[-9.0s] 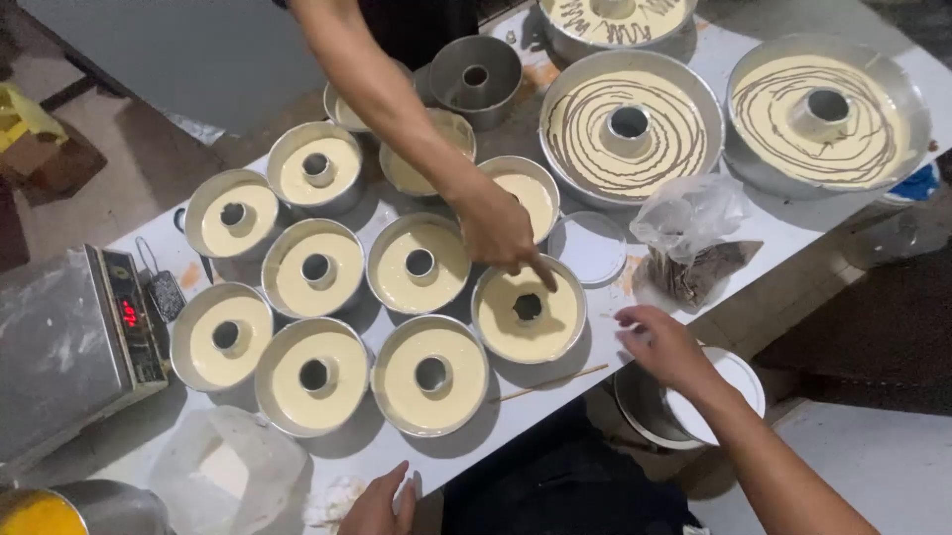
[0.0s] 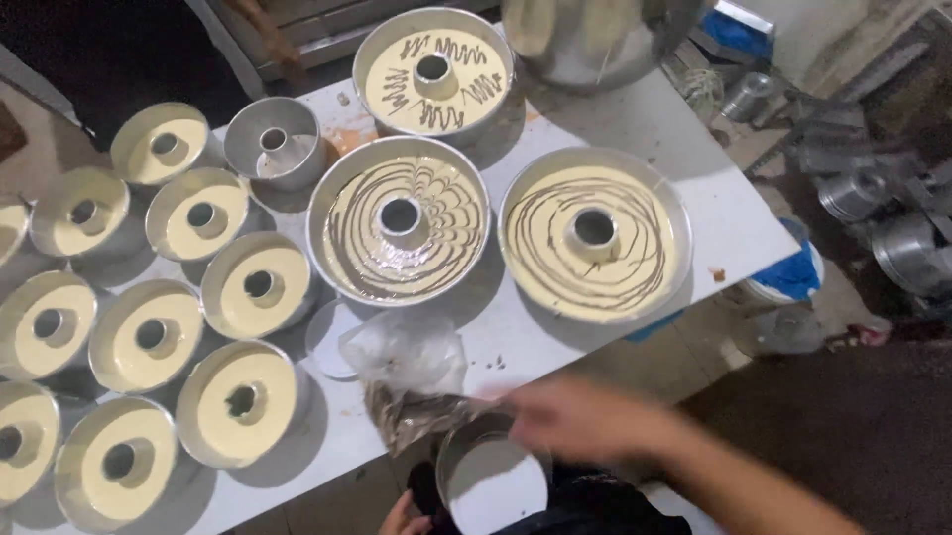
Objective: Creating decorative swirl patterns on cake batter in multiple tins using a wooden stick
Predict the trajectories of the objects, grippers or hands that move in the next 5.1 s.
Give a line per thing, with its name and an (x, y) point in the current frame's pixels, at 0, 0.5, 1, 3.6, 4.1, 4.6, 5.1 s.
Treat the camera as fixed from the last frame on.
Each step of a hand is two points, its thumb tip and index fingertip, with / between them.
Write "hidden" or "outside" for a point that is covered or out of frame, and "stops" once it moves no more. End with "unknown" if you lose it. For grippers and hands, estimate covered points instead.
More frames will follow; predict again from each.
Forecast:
thin wooden stick: (488, 406) hidden hidden hidden hidden (483, 428) (585, 203)
right hand: (528, 422)/(494, 388) (577, 254)/(557, 234) outside/(399, 497) (563, 165)/(546, 164) unknown

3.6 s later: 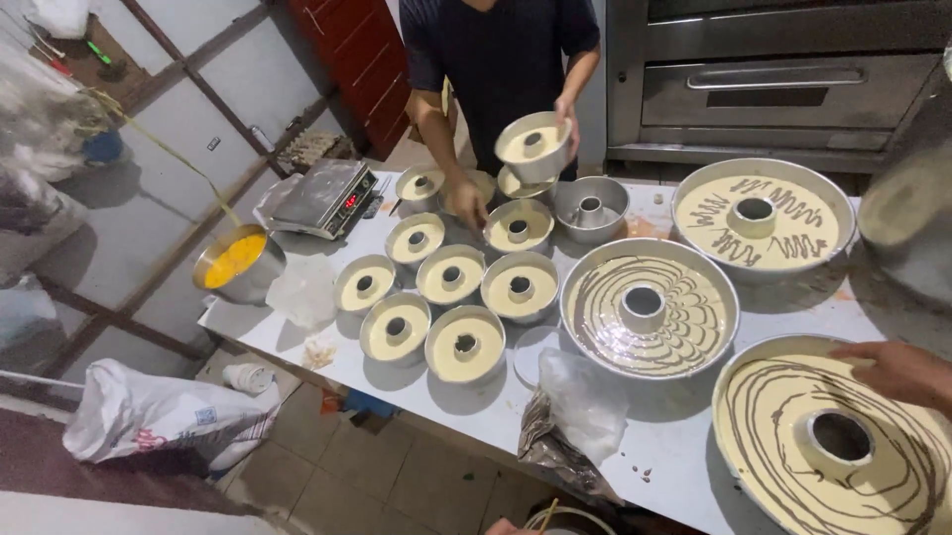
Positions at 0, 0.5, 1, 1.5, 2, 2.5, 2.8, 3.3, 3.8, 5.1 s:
thin wooden stick: hidden hidden (592, 507) (820, 398) (766, 248) (712, 237) (696, 249) (671, 265) (674, 262) (671, 271)

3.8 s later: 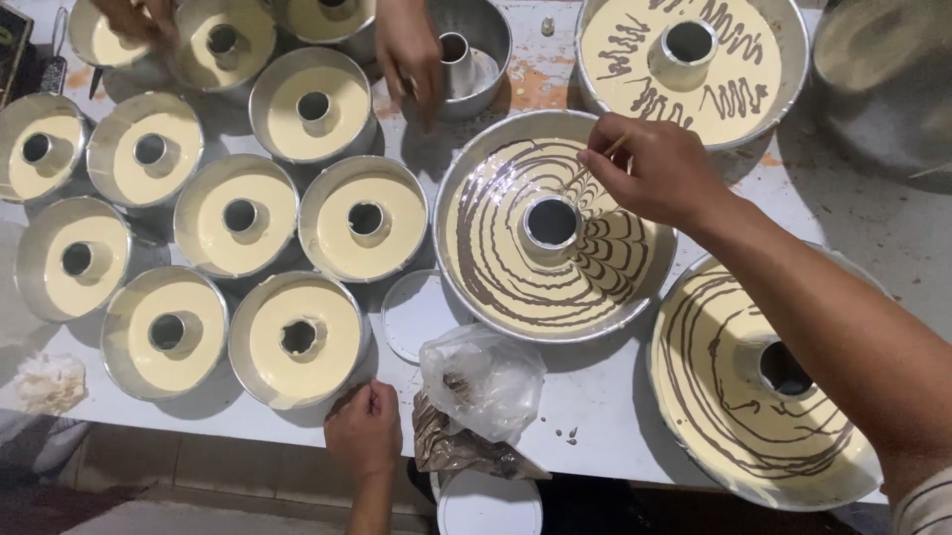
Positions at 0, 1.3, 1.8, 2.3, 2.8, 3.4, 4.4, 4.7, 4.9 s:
thin wooden stick: (595, 163) (587, 175) (605, 103) (578, 139) (574, 172) (557, 100) (572, 107) (532, 108) (540, 136)
right hand: (582, 157)/(590, 156) (576, 168)/(581, 171) (593, 89)/(604, 95) (560, 134)/(568, 139) (564, 165)/(572, 169) (536, 100)/(548, 100) (543, 104)/(556, 109) (515, 104)/(524, 104) (521, 139)/(533, 139)

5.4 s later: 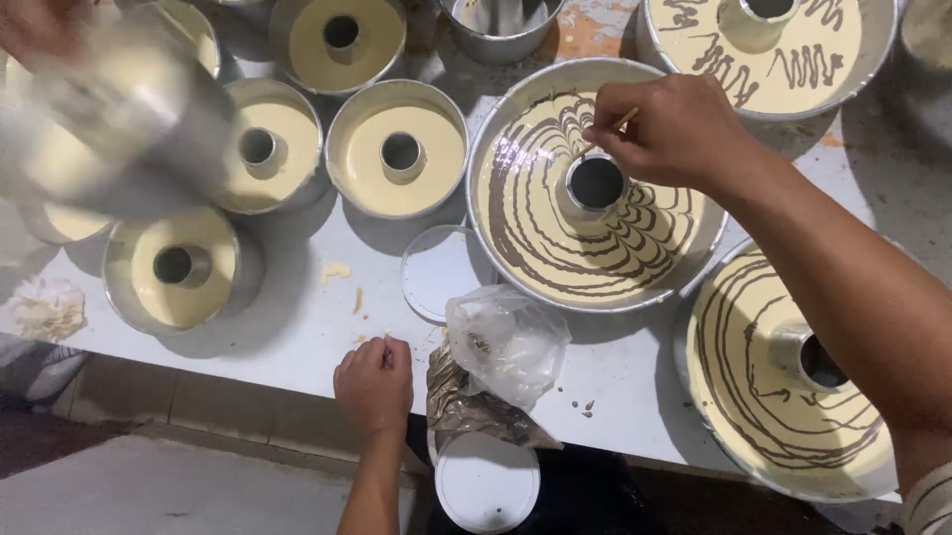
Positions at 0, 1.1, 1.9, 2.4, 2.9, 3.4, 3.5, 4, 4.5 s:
thin wooden stick: (605, 137) (607, 136) (534, 74) (602, 144) (598, 135) (511, 123) (515, 134) (592, 150) (569, 113)
right hand: (591, 132)/(603, 134) (589, 134)/(604, 135) (513, 73)/(529, 78) (589, 139)/(595, 138) (584, 130)/(594, 127) (489, 125)/(500, 126) (497, 135)/(505, 136) (578, 151)/(588, 149) (537, 118)/(553, 123)

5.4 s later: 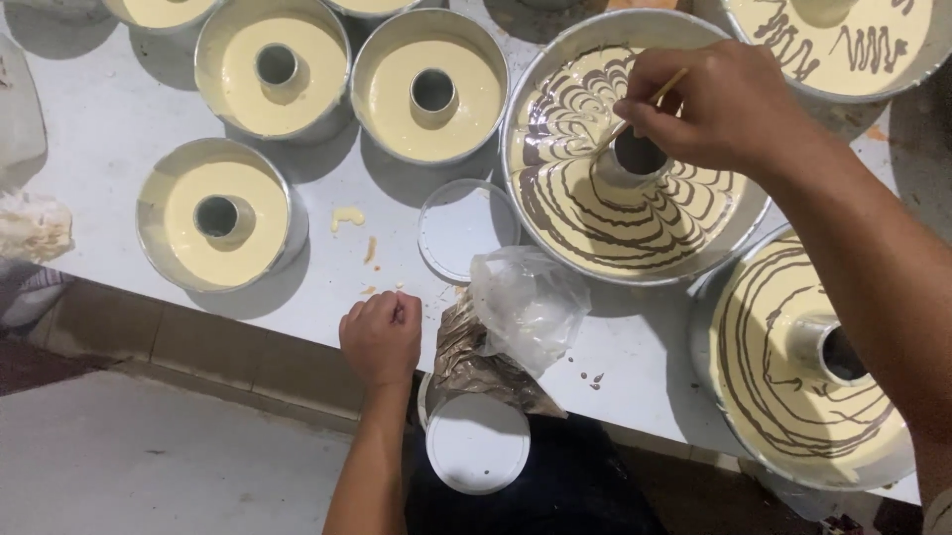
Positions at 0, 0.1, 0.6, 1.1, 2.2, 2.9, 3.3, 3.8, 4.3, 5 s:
thin wooden stick: (640, 111) (637, 111) (567, 172) (627, 130) (640, 163) (635, 241) (659, 184) (667, 170) (678, 251) (677, 181)
right hand: (623, 107)/(635, 108) (621, 106)/(632, 106) (559, 161)/(568, 168) (618, 119)/(625, 125) (631, 149)/(634, 150) (621, 235)/(630, 242) (642, 181)/(644, 182) (656, 161)/(663, 165) (673, 241)/(672, 253) (675, 170)/(675, 177)

